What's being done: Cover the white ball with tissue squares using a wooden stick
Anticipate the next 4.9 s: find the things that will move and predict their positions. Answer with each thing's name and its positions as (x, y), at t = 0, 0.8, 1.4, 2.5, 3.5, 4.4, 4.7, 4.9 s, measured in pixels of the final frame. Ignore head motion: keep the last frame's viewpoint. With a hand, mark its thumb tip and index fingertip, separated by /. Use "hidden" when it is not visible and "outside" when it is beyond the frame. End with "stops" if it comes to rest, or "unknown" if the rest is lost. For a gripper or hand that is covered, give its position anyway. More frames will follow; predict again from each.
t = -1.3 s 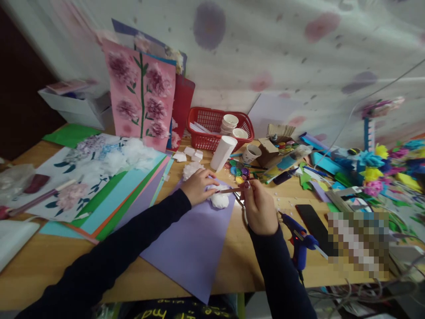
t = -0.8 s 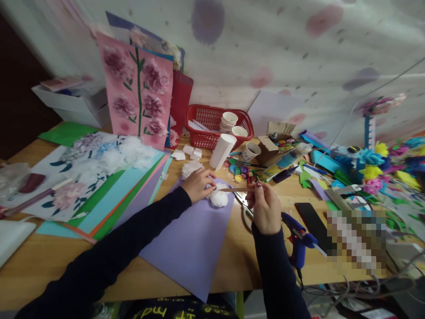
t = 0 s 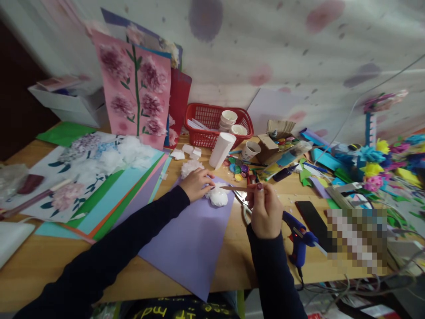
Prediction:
wooden stick: (236, 188) (232, 191) (223, 192) (245, 196) (237, 191) (238, 190) (256, 191) (245, 192)
left hand: (211, 186)/(213, 188) (214, 186)/(214, 187) (203, 210)/(205, 184) stops
right hand: (257, 184)/(248, 189) (252, 186)/(244, 191) (229, 190)/(226, 195) (266, 198)/(255, 200) (257, 186)/(248, 191) (259, 184)/(250, 190) (283, 187)/(270, 192) (273, 187)/(260, 193)

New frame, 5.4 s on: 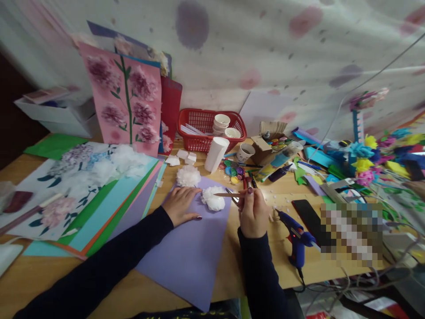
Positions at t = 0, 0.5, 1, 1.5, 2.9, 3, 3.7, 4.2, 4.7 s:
wooden stick: (230, 195) (218, 192) (220, 191) (216, 190) (221, 189) (222, 189) (232, 185) (248, 198) (236, 201)
left hand: (200, 216)/(202, 192) (200, 216)/(202, 192) (201, 216)/(201, 193) (199, 215)/(201, 193) (205, 213)/(205, 194) (205, 210)/(205, 193) (200, 203)/(203, 192) (173, 182)/(179, 181) (128, 154)/(127, 154)
right hand: (250, 189)/(240, 195) (227, 184)/(225, 190) (230, 179)/(227, 188) (221, 179)/(222, 189) (232, 179)/(229, 185) (234, 178)/(230, 185) (243, 175)/(239, 182) (271, 197)/(261, 198) (257, 207)/(252, 209)

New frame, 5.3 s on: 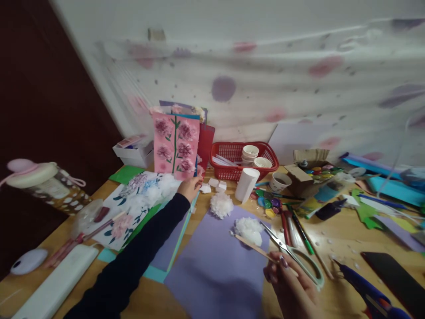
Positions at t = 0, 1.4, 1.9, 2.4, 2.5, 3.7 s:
wooden stick: (256, 248) hidden hidden (245, 228) (245, 228) (301, 260)
white tissue square: hidden (222, 177) (214, 179) (227, 207) (227, 207) (179, 199)
left hand: (199, 185)/(203, 182) (221, 179)/(221, 172) (213, 177)/(212, 172) (225, 217)/(223, 199) (223, 220)/(224, 197) (186, 199)/(172, 175)

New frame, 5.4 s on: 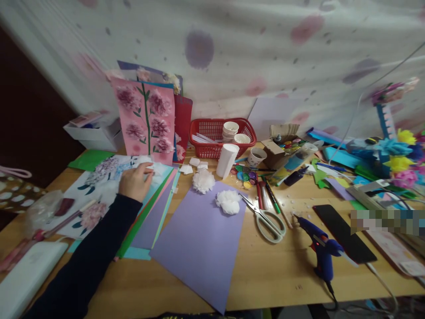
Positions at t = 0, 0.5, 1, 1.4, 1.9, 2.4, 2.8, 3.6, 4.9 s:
wooden stick: hidden (273, 213) (250, 207) (268, 214) (274, 215) (275, 220) (274, 216) (209, 247) (206, 248)
purple paper sheet: (203, 241) (203, 241) (203, 241) (203, 241) (203, 241) (203, 241) (203, 241) (203, 241) (206, 232)
white tissue square: (150, 168) (161, 195) stops
left hand: (149, 172)/(151, 165) (224, 216)/(222, 176) unknown

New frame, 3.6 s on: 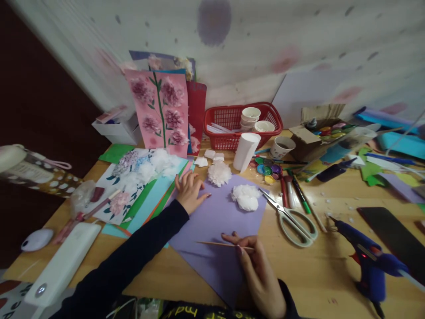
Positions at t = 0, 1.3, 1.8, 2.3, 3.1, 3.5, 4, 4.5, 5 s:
wooden stick: (224, 245) (221, 245) (232, 246) (244, 248) (288, 234) (294, 222) (297, 219) (288, 220) (285, 222)
purple paper sheet: (216, 232) (222, 229) (225, 232) (227, 235) (227, 241) stops
white tissue square: hidden hidden (164, 152) (199, 182) (235, 206) (252, 200) (250, 202) stops
left hand: (204, 192)/(200, 188) (165, 167)/(170, 160) (165, 150)/(165, 152) (201, 180)/(198, 181) (231, 204)/(232, 204) (247, 196)/(246, 197) (248, 203)/(252, 201) (251, 203)/(249, 191) (250, 204)/(248, 187)
right hand: (245, 248)/(241, 250) (238, 240)/(239, 244) unknown

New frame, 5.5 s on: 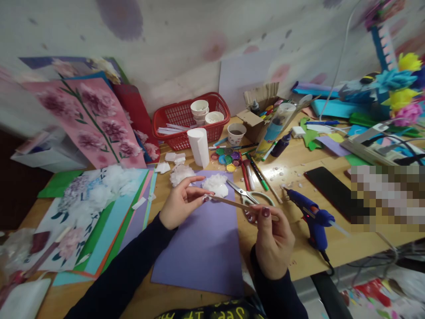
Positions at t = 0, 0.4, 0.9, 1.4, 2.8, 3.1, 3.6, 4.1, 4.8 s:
wooden stick: (238, 205) (238, 194) (229, 193) (219, 189) (210, 188) (209, 188) (210, 190) (224, 196) (216, 201)
white tissue square: (209, 197) (212, 187) (214, 187) (210, 186) hidden hidden hidden hidden hidden
left hand: (209, 198)/(204, 180) (208, 187)/(205, 168) (207, 185)/(207, 165) (202, 187)/(206, 167) (197, 204)/(198, 189) (197, 204)/(198, 190) (196, 203)/(198, 192) (196, 204)/(199, 195) (96, 188)/(100, 182)
right hand: (263, 210)/(253, 208) (254, 201)/(248, 198) (242, 197)/(236, 196) (230, 193)/(225, 193) (221, 180)/(220, 183) (219, 181)/(218, 185) (220, 185)/(219, 188) (239, 193)/(238, 195) (226, 211)/(222, 203)

